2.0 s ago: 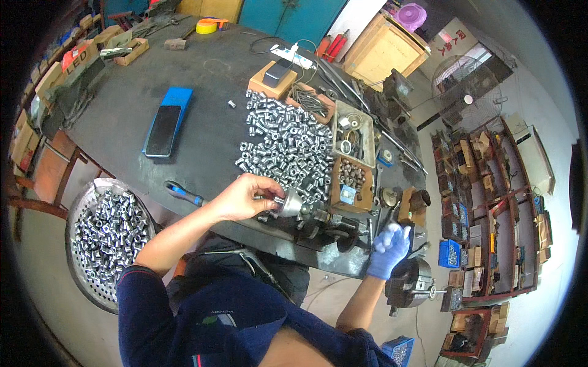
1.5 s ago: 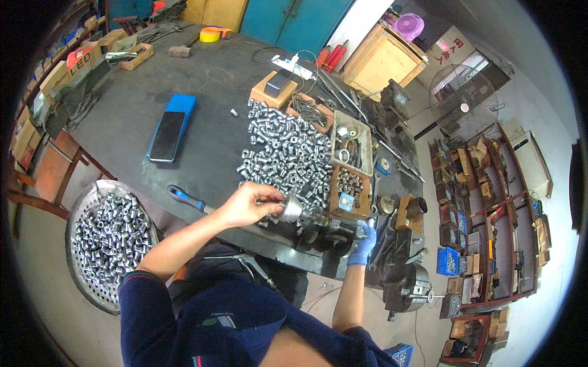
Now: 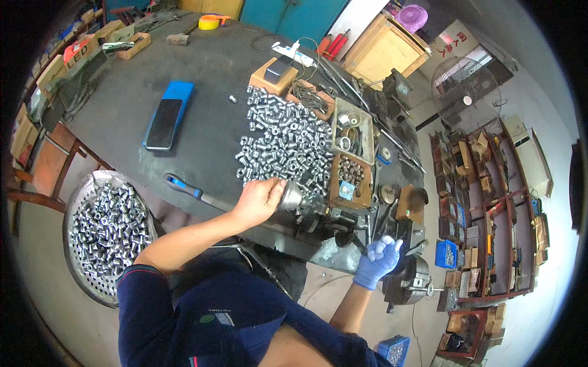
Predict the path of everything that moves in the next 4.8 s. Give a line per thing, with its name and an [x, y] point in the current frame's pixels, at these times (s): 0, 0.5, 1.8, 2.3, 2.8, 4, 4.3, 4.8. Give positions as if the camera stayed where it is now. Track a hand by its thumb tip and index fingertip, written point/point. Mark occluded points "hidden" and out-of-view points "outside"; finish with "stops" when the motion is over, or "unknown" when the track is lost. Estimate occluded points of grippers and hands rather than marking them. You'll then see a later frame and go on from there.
small chrome fitting: [280, 192] [279, 187] [129, 192] hidden hidden hidden hidden hidden
small chrome fitting: hidden hidden hidden [236, 174] [277, 190] stops
left hand: [284, 183]/[280, 186] [284, 179]/[272, 192] [131, 201]/[125, 192] [235, 180]/[238, 167] [276, 195]/[280, 190] [279, 200]/[284, 188] [278, 201]/[284, 189] [279, 194]/[279, 193]
right hand: [403, 243]/[387, 239] [375, 199]/[368, 202] [370, 228]/[363, 226] [372, 229]/[362, 232] [374, 230]/[365, 232] [389, 205]/[377, 203] [374, 231]/[364, 230] [371, 218]/[362, 217]

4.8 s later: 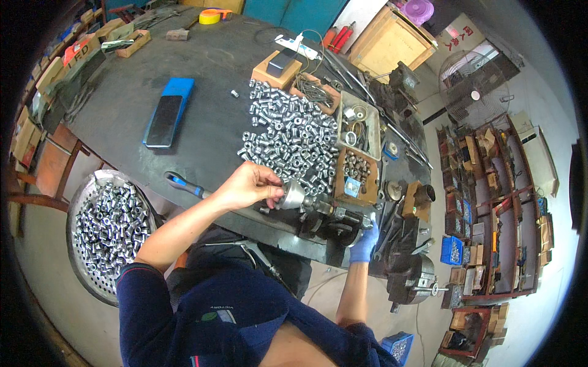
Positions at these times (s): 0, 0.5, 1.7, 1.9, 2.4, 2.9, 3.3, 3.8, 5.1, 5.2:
small chrome fitting: hidden hidden [253, 165] [250, 168] [261, 175] [283, 187] stops
left hand: [281, 192]/[281, 191] [279, 186]/[279, 190] [257, 169]/[252, 164] [253, 172]/[252, 164] [265, 179]/[265, 175] [282, 185]/[284, 186] stops
right hand: [376, 215]/[367, 214] [407, 243]/[390, 239] [375, 221]/[368, 224] [376, 225]/[367, 228] [376, 226]/[367, 227] [377, 226]/[369, 228] [384, 240]/[370, 239] [383, 236]/[370, 235] [388, 191]/[379, 196] [406, 197]/[393, 197]

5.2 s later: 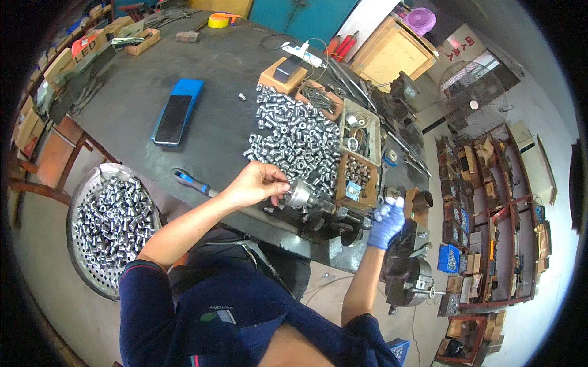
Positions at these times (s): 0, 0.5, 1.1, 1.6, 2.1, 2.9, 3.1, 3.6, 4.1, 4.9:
small chrome fitting: hidden hidden hidden [249, 145] [244, 156] [287, 190] [285, 192] [286, 190] [288, 187] [268, 179]
left hand: [287, 189]/[288, 187] [284, 188]/[285, 185] [118, 212]/[117, 204] [248, 151]/[248, 143] [245, 161]/[240, 157] [283, 196]/[291, 187] [277, 198]/[288, 187] [282, 198]/[289, 185] [289, 188]/[289, 189] [269, 180]/[268, 182]
right hand: [405, 201]/[392, 201] [376, 226]/[368, 224] [404, 247]/[390, 241] [376, 229]/[368, 231] [374, 231]/[367, 231] [384, 243]/[370, 242] [407, 237]/[389, 236] [380, 208]/[368, 209] [389, 198]/[379, 202] [383, 199]/[375, 201]

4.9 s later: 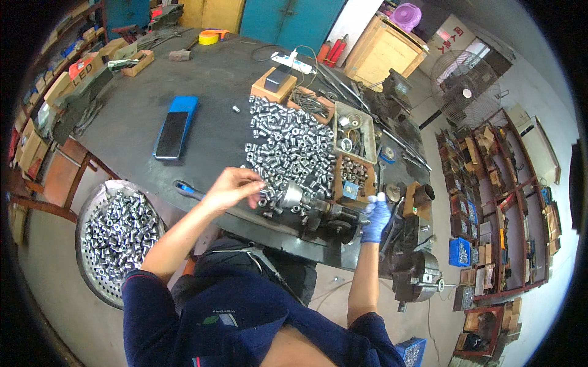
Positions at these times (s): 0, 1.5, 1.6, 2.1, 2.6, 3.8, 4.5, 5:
small chrome fitting: hidden [268, 186] [279, 192] [281, 193] [283, 192] [278, 192] [157, 205] hidden
left hand: [263, 185]/[263, 187] [267, 190]/[271, 181] [277, 197]/[283, 188] [277, 200]/[286, 190] [279, 200]/[285, 188] [276, 196]/[279, 188] [152, 209]/[152, 206] [248, 190]/[242, 183]
right hand: [382, 196]/[373, 199] [377, 229]/[369, 231] [378, 230]/[370, 231] [393, 241]/[377, 240] [392, 201]/[378, 202] [392, 235]/[376, 238] [409, 234]/[396, 233] [376, 223]/[370, 228]

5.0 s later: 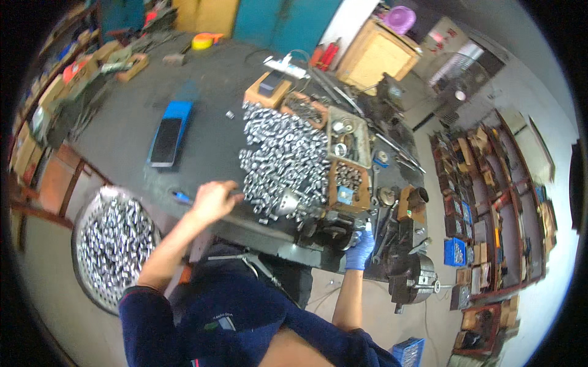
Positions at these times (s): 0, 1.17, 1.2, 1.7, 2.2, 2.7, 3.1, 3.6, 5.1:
small chrome fitting: hidden [252, 189] [254, 192] [275, 196] [274, 201] [273, 199] [275, 196] [276, 197] hidden
left hand: [241, 197]/[234, 189] [244, 189]/[247, 182] [249, 190]/[251, 184] [271, 200]/[275, 194] [271, 207]/[278, 195] [273, 206]/[276, 196] [276, 195]/[274, 202] [276, 193]/[277, 198] [240, 203]/[239, 198]
right hand: [370, 224]/[364, 229] [363, 233]/[356, 233] [364, 235]/[358, 235] [375, 234]/[363, 233] [408, 209]/[393, 210] [368, 213]/[356, 216] [402, 201]/[388, 200] [375, 204]/[363, 206] [371, 231]/[365, 232]

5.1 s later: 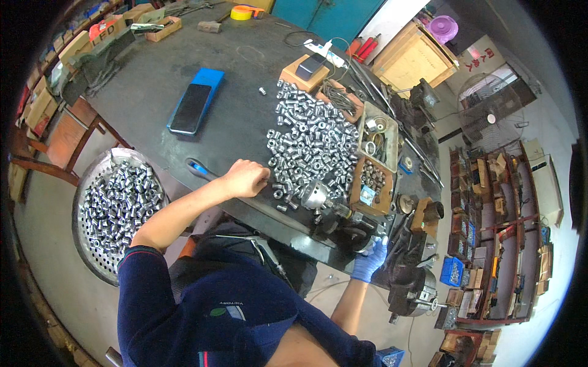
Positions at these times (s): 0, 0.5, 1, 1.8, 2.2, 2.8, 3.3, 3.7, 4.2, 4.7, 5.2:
small chrome fitting: [267, 176] [303, 188] [305, 190] [301, 189] [302, 190] [305, 186] [302, 188] [189, 165] hidden hidden hidden
left hand: [262, 185]/[262, 179] [298, 189]/[306, 180] [299, 194]/[309, 185] [297, 195]/[304, 183] [299, 197]/[305, 185] [305, 185]/[300, 191] [303, 185]/[303, 186] [188, 162]/[188, 162] [114, 191]/[112, 186] [261, 152]/[259, 147] [270, 144]/[268, 136]
right hand: [387, 238]/[380, 239] [388, 238]/[380, 239] [399, 251]/[384, 247] [427, 218]/[412, 216] [388, 227]/[377, 227] [418, 210]/[406, 209] [383, 240]/[377, 241] [348, 313]/[371, 282] [376, 349]/[375, 330] [382, 272]/[391, 254] [387, 262]/[387, 254]

